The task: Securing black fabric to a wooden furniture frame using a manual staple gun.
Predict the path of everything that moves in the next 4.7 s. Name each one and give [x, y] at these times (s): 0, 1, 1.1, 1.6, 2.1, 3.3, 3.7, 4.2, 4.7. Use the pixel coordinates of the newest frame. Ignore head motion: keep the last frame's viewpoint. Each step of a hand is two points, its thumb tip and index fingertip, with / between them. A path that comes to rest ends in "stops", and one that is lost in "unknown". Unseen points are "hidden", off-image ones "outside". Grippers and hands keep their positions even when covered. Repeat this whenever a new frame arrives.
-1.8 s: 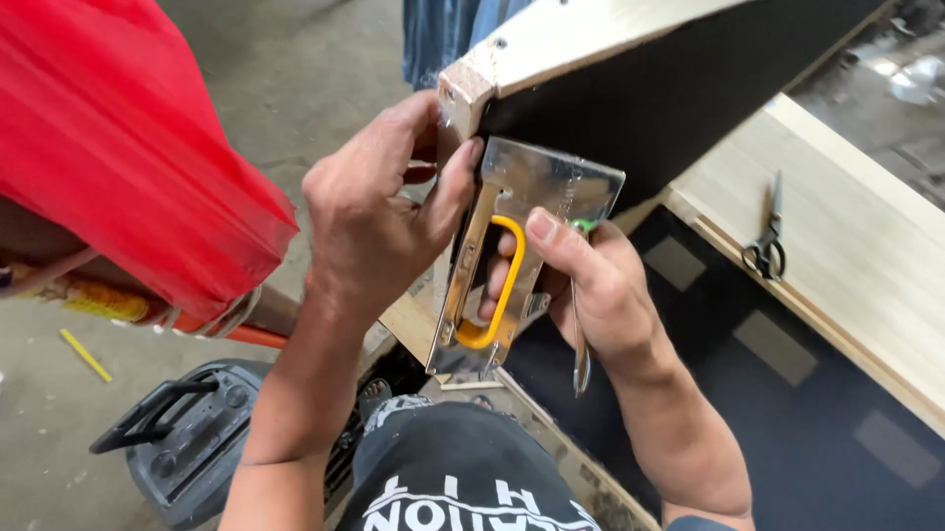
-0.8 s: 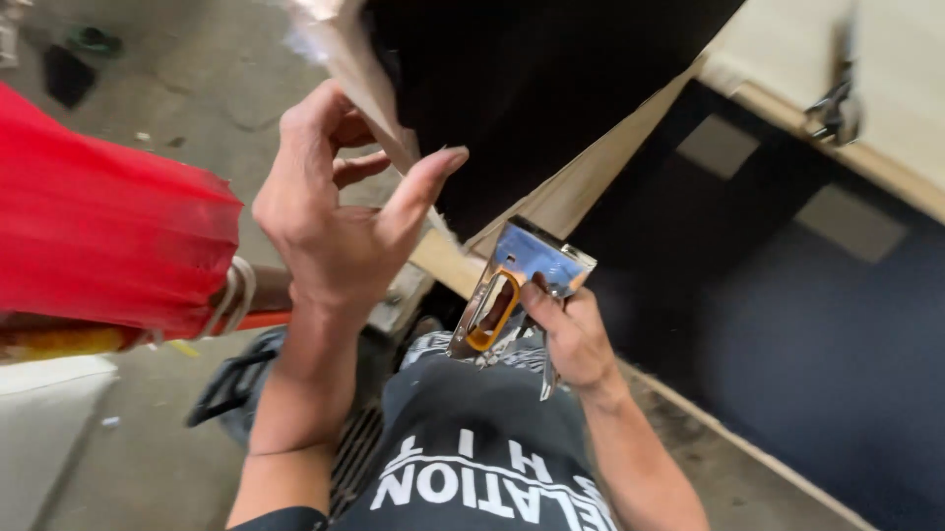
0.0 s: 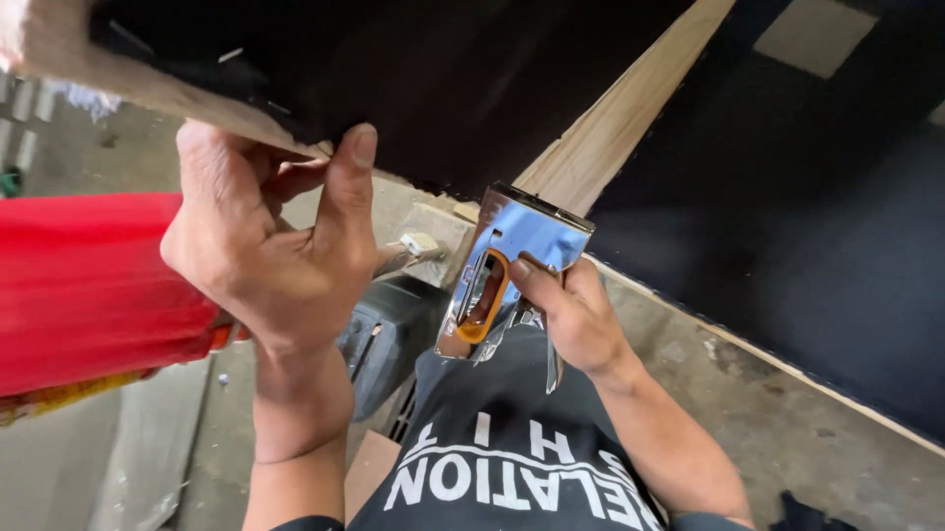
chrome staple gun with yellow grip: [512, 270] [466, 275] [470, 272] [475, 271] [457, 262] [496, 262] [528, 272] [474, 310] [411, 295]
left hand: [368, 120]/[296, 128] [361, 129]/[291, 125] [357, 122]/[291, 125] [362, 120]/[281, 108] [368, 124]/[281, 129] [299, 124]/[192, 110] [365, 126]/[310, 123] [367, 139]/[300, 113] [367, 139]/[293, 93]
right hand: [514, 259]/[491, 251] [458, 272]/[446, 286] [460, 267]/[471, 297] [463, 264]/[456, 272] [452, 242]/[450, 274] [492, 260]/[493, 272] [532, 262]/[518, 237] [494, 261]/[447, 296] [415, 228]/[390, 287]

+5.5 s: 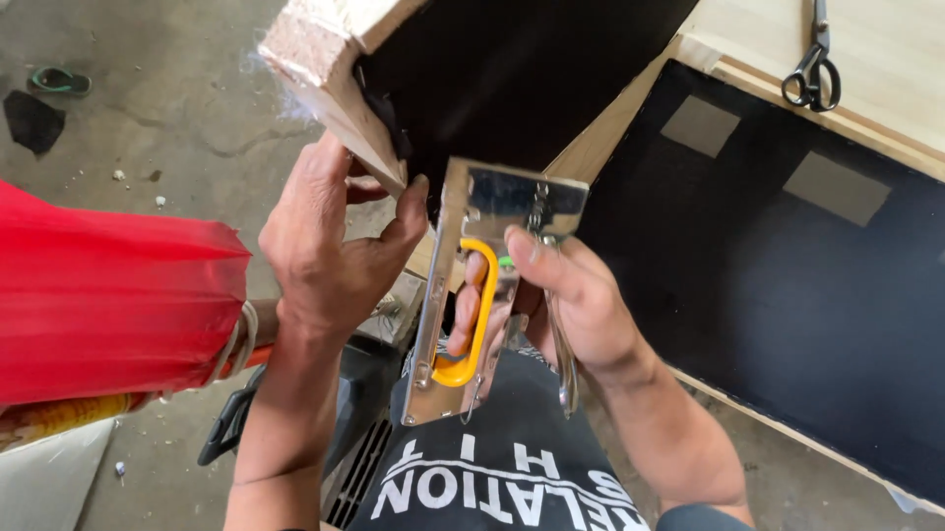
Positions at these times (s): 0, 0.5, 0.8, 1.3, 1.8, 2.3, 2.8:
chrome staple gun with yellow grip: [495, 280] [491, 281] [477, 286] [486, 297] [500, 293] [643, 330] [737, 344]
left hand: [414, 162]/[372, 132] [413, 178]/[368, 127] [412, 193]/[371, 128] [370, 181]/[381, 155] [403, 169]/[370, 168] [396, 193]/[330, 193] [615, 71]/[626, 33]
right hand: [514, 241]/[465, 286] [492, 227]/[468, 287] [476, 235]/[453, 289] [482, 300]/[501, 323] [500, 291]/[511, 303] [635, 329]/[639, 343] [729, 329]/[741, 360]

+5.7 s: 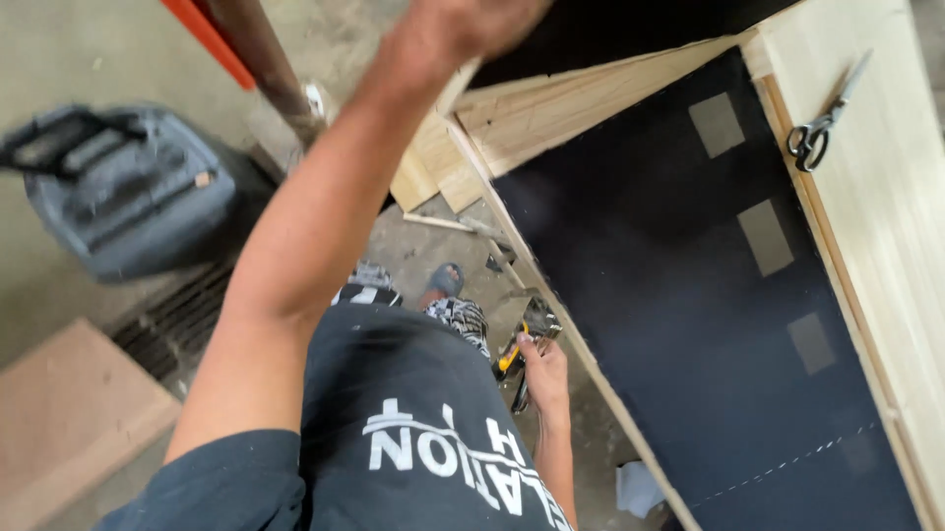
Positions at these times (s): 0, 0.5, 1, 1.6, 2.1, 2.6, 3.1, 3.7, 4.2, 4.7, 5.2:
chrome staple gun with yellow grip: [529, 342] [402, 335] [432, 270] [453, 220] [450, 160] [426, 159] [417, 143] [425, 141] [416, 149] stops
right hand: [520, 332]/[519, 344] [398, 331]/[395, 349] [427, 260]/[422, 286] [440, 226]/[441, 239] [449, 176]/[448, 181] [414, 158]/[410, 158] [399, 134]/[391, 141] [408, 133]/[402, 132] [399, 143]/[390, 148] [395, 135]/[388, 135] [402, 137]/[394, 134]

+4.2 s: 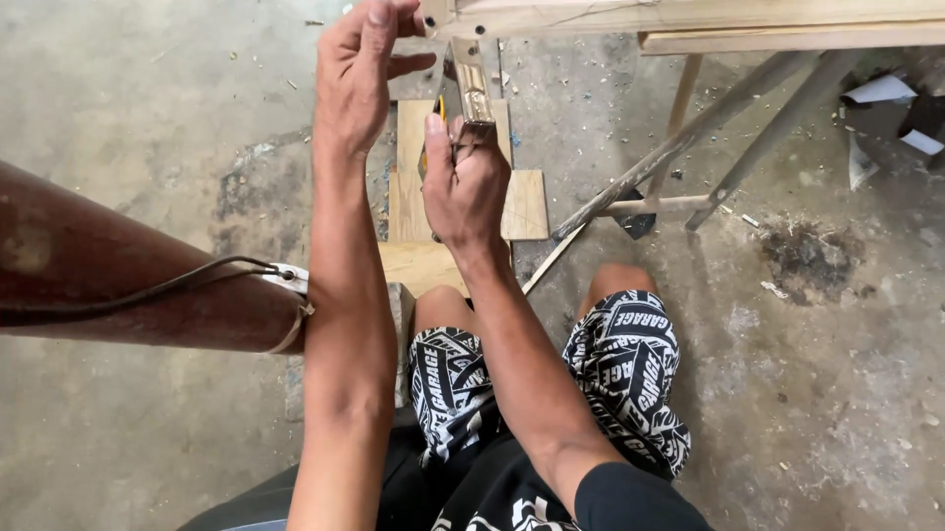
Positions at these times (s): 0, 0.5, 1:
chrome staple gun with yellow grip: [467, 97] [447, 84] [458, 86]
right hand: [435, 125]/[433, 163] [414, 112]/[407, 144] [427, 107]/[412, 129]

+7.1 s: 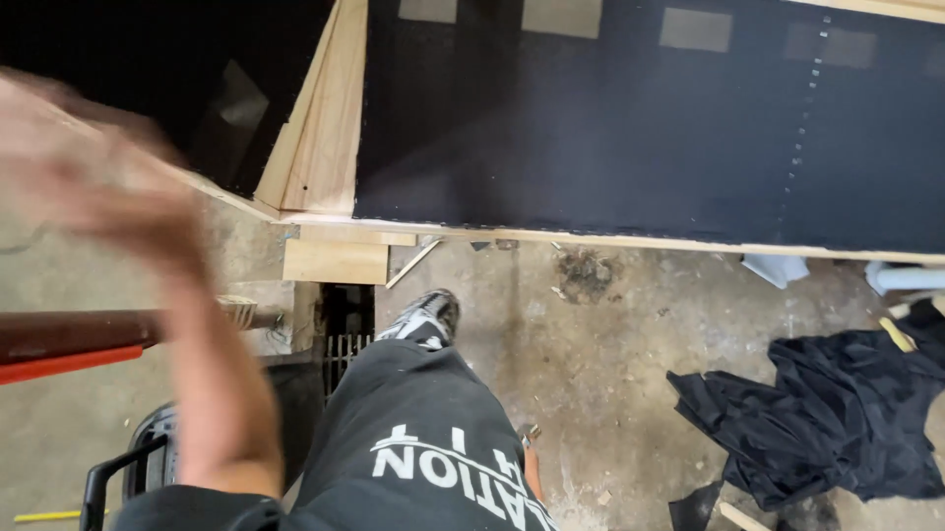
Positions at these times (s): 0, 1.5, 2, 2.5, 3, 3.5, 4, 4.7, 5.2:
chrome staple gun with yellow grip: [529, 437] hidden hidden [694, 442] [728, 519] outside outside outside outside
black-handled scissors: hidden outside outside [721, 151] [936, 475] outside outside outside outside
left hand: [86, 125]/[79, 124] [557, 60]/[556, 71] outside unknown

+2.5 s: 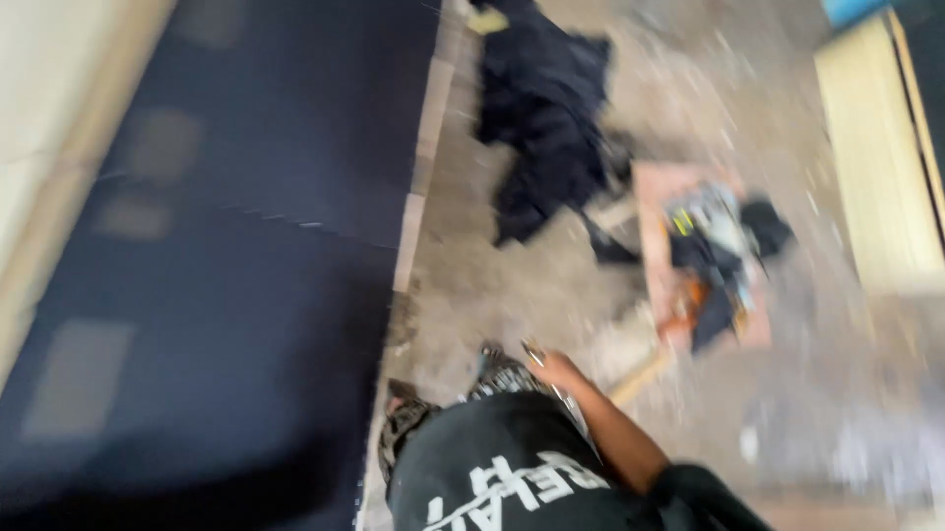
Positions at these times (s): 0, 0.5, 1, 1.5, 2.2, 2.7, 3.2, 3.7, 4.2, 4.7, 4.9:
chrome staple gun with yellow grip: [533, 354] [588, 317] [678, 278] [708, 240] [696, 242] [671, 228] [677, 220] hidden hidden hidden hidden
black-handled scissors: [246, 504] [585, 276] [729, 252] [761, 218] [721, 233] [692, 221] hidden hidden hidden hidden hidden
right hand: [522, 364]/[537, 365] [581, 330]/[586, 336] [696, 269]/[662, 272] [712, 241]/[707, 248] [698, 241]/[691, 250] [683, 223]/[681, 238] [670, 255]/[679, 244] [616, 294]/[613, 296] [543, 245]/[540, 248] [396, 176]/[383, 207] [380, 163]/[353, 189]

